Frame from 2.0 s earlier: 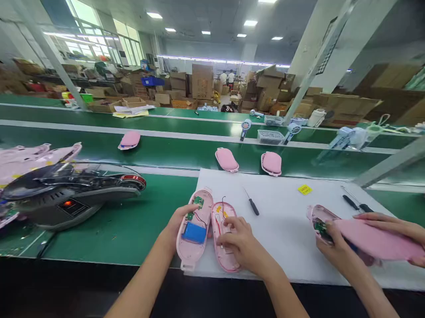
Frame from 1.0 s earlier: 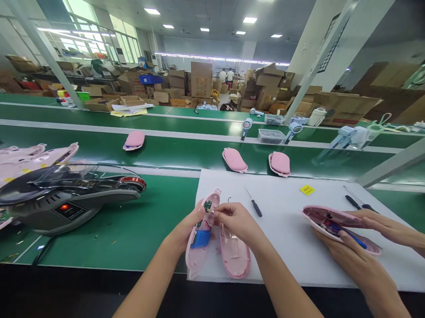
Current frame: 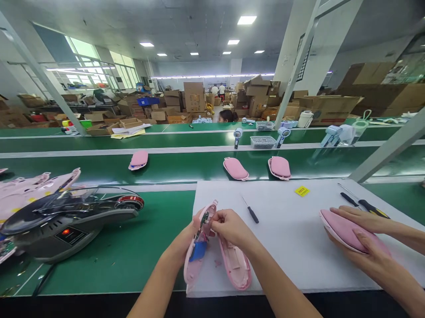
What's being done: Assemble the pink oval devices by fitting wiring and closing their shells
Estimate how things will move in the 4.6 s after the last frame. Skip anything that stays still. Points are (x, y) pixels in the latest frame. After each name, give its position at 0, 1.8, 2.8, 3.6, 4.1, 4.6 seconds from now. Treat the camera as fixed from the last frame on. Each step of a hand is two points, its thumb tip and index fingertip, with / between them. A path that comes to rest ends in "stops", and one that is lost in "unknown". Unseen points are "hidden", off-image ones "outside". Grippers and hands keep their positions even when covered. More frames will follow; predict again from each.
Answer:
pink oval device: (214, 249) (214, 259) (216, 265) (207, 255) (209, 249) (208, 258)
left hand: (197, 216)/(211, 209) (196, 222)/(211, 211) (199, 228)/(213, 214) (193, 232)/(192, 213) (198, 230)/(207, 227) (200, 237)/(205, 215)
right hand: (214, 228)/(217, 230) (210, 229)/(214, 238) (211, 232)/(213, 242) (228, 255)/(229, 234) unknown

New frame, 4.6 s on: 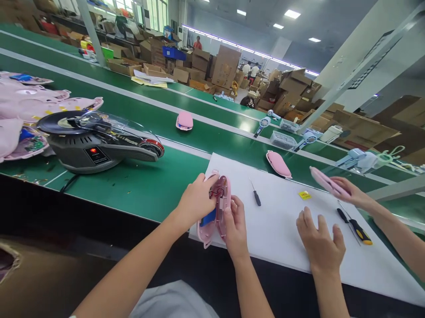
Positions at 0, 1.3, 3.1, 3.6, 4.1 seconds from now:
pink oval device: (216, 212) (214, 209) hidden hidden (229, 212)

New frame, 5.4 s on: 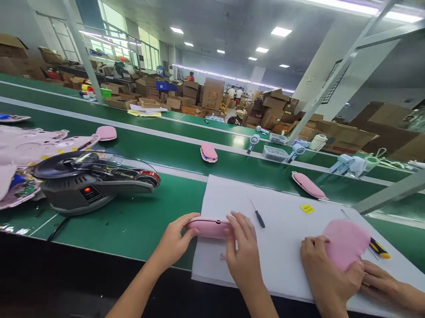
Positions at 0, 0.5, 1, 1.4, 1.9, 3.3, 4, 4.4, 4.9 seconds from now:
pink oval device: (210, 228) (213, 233) (225, 234) (217, 232) (212, 231) (251, 167) stops
pink oval device: (209, 152) (209, 152) (209, 152) (209, 152) (209, 152) (224, 156) (211, 206) (210, 209) (209, 210)
left hand: (198, 227)/(201, 217) (202, 236)/(211, 230) (212, 236)/(214, 226) (208, 229)/(214, 224) (204, 223)/(209, 223) unknown
right hand: (229, 231)/(224, 218) (212, 232)/(207, 229) unknown

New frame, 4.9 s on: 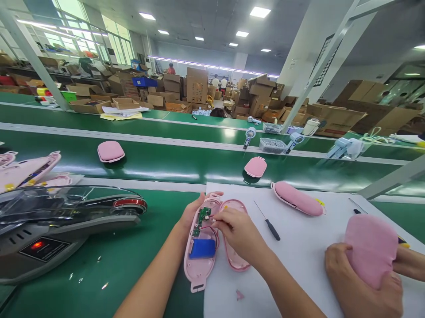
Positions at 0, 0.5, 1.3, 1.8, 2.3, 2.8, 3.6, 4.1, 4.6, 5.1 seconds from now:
pink oval device: (214, 238) (213, 239) (218, 243) (219, 244) (219, 245) (218, 245) (222, 243) stops
small black screwdriver: (270, 226) (270, 226) (270, 226) (270, 226) (270, 226) (270, 224) (270, 221) (275, 251) (243, 244) (236, 246)
left hand: (205, 191)/(223, 194) (205, 191)/(223, 194) (207, 189)/(222, 196) (208, 189)/(223, 196) (210, 191)/(225, 197) (208, 198)/(223, 198) (210, 196)/(227, 196) stops
right hand: (217, 222)/(209, 222) (218, 220)/(217, 233) (217, 213)/(214, 214) (219, 218)/(221, 228) (221, 224)/(226, 228) (241, 212)/(237, 214) (272, 221)/(273, 221) (265, 251)/(275, 249) (235, 242)/(240, 242) (229, 244)/(231, 246)

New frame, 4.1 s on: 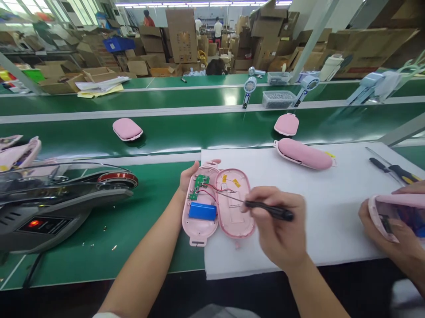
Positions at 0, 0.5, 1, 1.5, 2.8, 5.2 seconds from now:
pink oval device: (216, 204) (214, 205) (215, 204) (213, 204) (210, 228) hidden
small black screwdriver: (266, 208) (234, 205) (226, 207) (234, 211) (269, 200) (269, 200)
left hand: (201, 160)/(221, 162) (202, 161)/(222, 162) (202, 160)/(222, 162) (202, 161)/(222, 163) (210, 196)/(213, 172) unknown
right hand: (256, 209)/(265, 206) (227, 203)/(231, 203) (220, 206)/(220, 208) (230, 211)/(230, 213) (247, 236)/(251, 211) outside/(409, 201)

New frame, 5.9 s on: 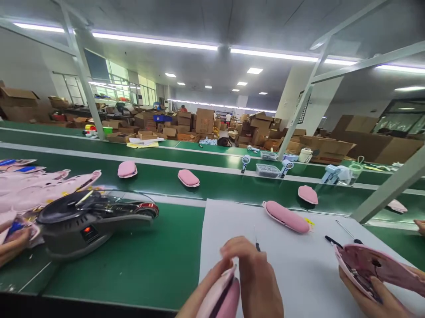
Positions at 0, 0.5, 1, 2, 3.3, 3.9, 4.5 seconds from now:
pink oval device: (220, 296) (219, 296) (222, 265) (213, 261) (216, 259) (219, 268) (230, 220)
right hand: (265, 259)/(237, 254) (245, 222)/(233, 250) (236, 271)/(232, 257) (218, 255)/(218, 244) (221, 253)/(219, 249) (233, 267)/(226, 258) (243, 219)/(239, 225)

